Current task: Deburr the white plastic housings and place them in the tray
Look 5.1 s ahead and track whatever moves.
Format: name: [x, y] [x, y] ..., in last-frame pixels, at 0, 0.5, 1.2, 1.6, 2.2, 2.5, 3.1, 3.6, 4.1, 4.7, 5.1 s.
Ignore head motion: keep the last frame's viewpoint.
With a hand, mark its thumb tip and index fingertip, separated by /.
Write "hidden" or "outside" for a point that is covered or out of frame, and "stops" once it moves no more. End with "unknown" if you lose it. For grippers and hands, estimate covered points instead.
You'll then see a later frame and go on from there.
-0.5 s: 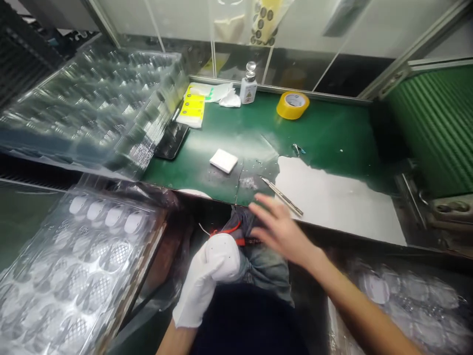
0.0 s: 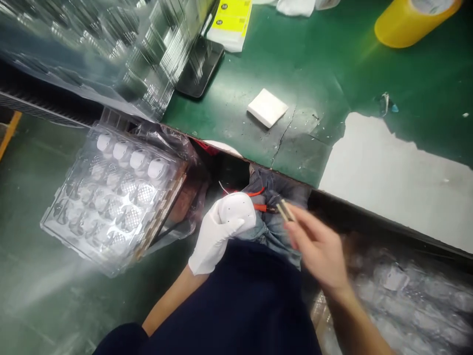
white plastic housing: [238, 212] [243, 212] [244, 215] [245, 217] [250, 231] [251, 221] [250, 219] [250, 219] [251, 218] [250, 228] [248, 218]
cream utility knife: [290, 219] [263, 243] [263, 245] [281, 234] [277, 217] [286, 221] [265, 247] [264, 248] [269, 241] [285, 225] [267, 240]
left hand: [247, 219]/[241, 195] [254, 222]/[246, 199] [255, 225]/[248, 200] [248, 218]/[250, 200] [262, 232]/[264, 220] [260, 226]/[259, 205] [257, 225]/[253, 205] [257, 224]/[251, 206] [261, 226]/[257, 205] [265, 235]/[263, 216] [261, 227]/[255, 214]
right hand: [288, 218]/[282, 203] [264, 247]/[254, 228] [265, 251]/[256, 232] [276, 238]/[273, 222] [259, 229]/[263, 210] [281, 227]/[275, 212] [266, 253]/[259, 235] [267, 254]/[257, 237] [270, 246]/[265, 229] [271, 229]/[275, 217] [269, 245]/[266, 228]

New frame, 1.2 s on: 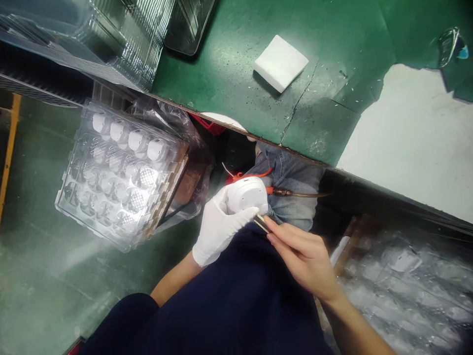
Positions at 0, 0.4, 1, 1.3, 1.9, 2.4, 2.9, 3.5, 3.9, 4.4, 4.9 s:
white plastic housing: [247, 197] [248, 200] [254, 214] [255, 204] [254, 202] [254, 202] [255, 201] [254, 211] [251, 201] stops
cream utility knife: [268, 229] [289, 218] [286, 200] [295, 204] [270, 232] [269, 233] [275, 225] [294, 209] [273, 224] [268, 229] [269, 230]
left hand: [260, 208]/[252, 181] [252, 200]/[254, 181] [267, 216]/[270, 203] [265, 209]/[265, 186] [262, 208]/[258, 186] [262, 208]/[256, 187] [267, 209]/[262, 186] [271, 219]/[269, 198] [266, 211]/[260, 196] [265, 209]/[250, 197] [266, 207]/[250, 204]
right hand: [270, 235]/[260, 216] [282, 222]/[280, 205] [264, 212]/[269, 192] [289, 210]/[283, 194] [271, 237]/[264, 219] [272, 239]/[261, 221] [276, 230]/[270, 213] [277, 212]/[283, 200] [274, 230]/[272, 212] [270, 234]/[267, 218] [271, 236]/[265, 222]

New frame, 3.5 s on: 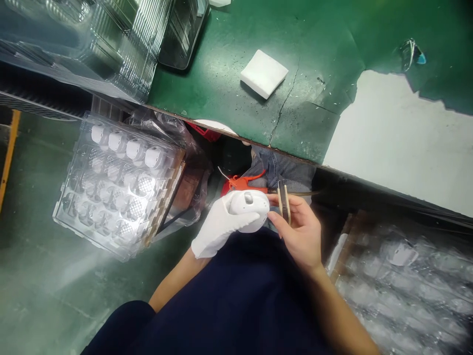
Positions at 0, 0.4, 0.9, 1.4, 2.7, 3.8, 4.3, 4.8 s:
white plastic housing: [248, 210] [243, 200] [241, 198] [242, 199] [242, 201] [262, 223] [234, 199] [237, 203]
cream utility knife: [285, 205] [265, 221] [261, 226] [261, 226] [262, 226] [283, 200] [253, 222] [252, 228]
left hand: [262, 215]/[260, 197] [256, 208]/[251, 194] [255, 206]/[242, 196] [256, 204]/[242, 202] [256, 204]/[244, 196] [254, 228]/[277, 217] [243, 233]/[227, 173] [248, 245]/[231, 176]
right hand: [268, 209]/[274, 198] [267, 226]/[263, 208] [264, 231]/[258, 214] [265, 233]/[256, 218] [267, 232]/[254, 218] [269, 212]/[272, 203] [259, 227]/[249, 212] [258, 232]/[243, 220]

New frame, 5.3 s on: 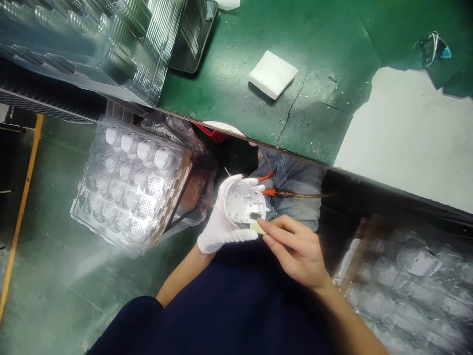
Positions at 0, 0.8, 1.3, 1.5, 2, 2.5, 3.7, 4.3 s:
white plastic housing: [245, 204] [248, 210] [249, 213] [246, 209] [218, 203] [194, 194] hidden [212, 189]
orange air blow gun: [260, 185] [260, 185] [260, 185] [260, 185] [260, 185] [240, 188] [282, 216] [286, 213]
cream utility knife: [261, 229] [266, 213] [270, 210] [319, 189] [383, 140] stops
left hand: [258, 244]/[240, 177] [266, 240]/[257, 185] [267, 246]/[260, 188] [253, 244]/[243, 182] [209, 216]/[214, 179] [191, 188]/[195, 180] unknown
right hand: [267, 233]/[253, 221] [247, 227]/[247, 229] [252, 220]/[256, 229] [298, 189]/[299, 185] [358, 152]/[370, 141] [263, 193]/[258, 182] [293, 219]/[296, 224] [296, 216]/[300, 221]

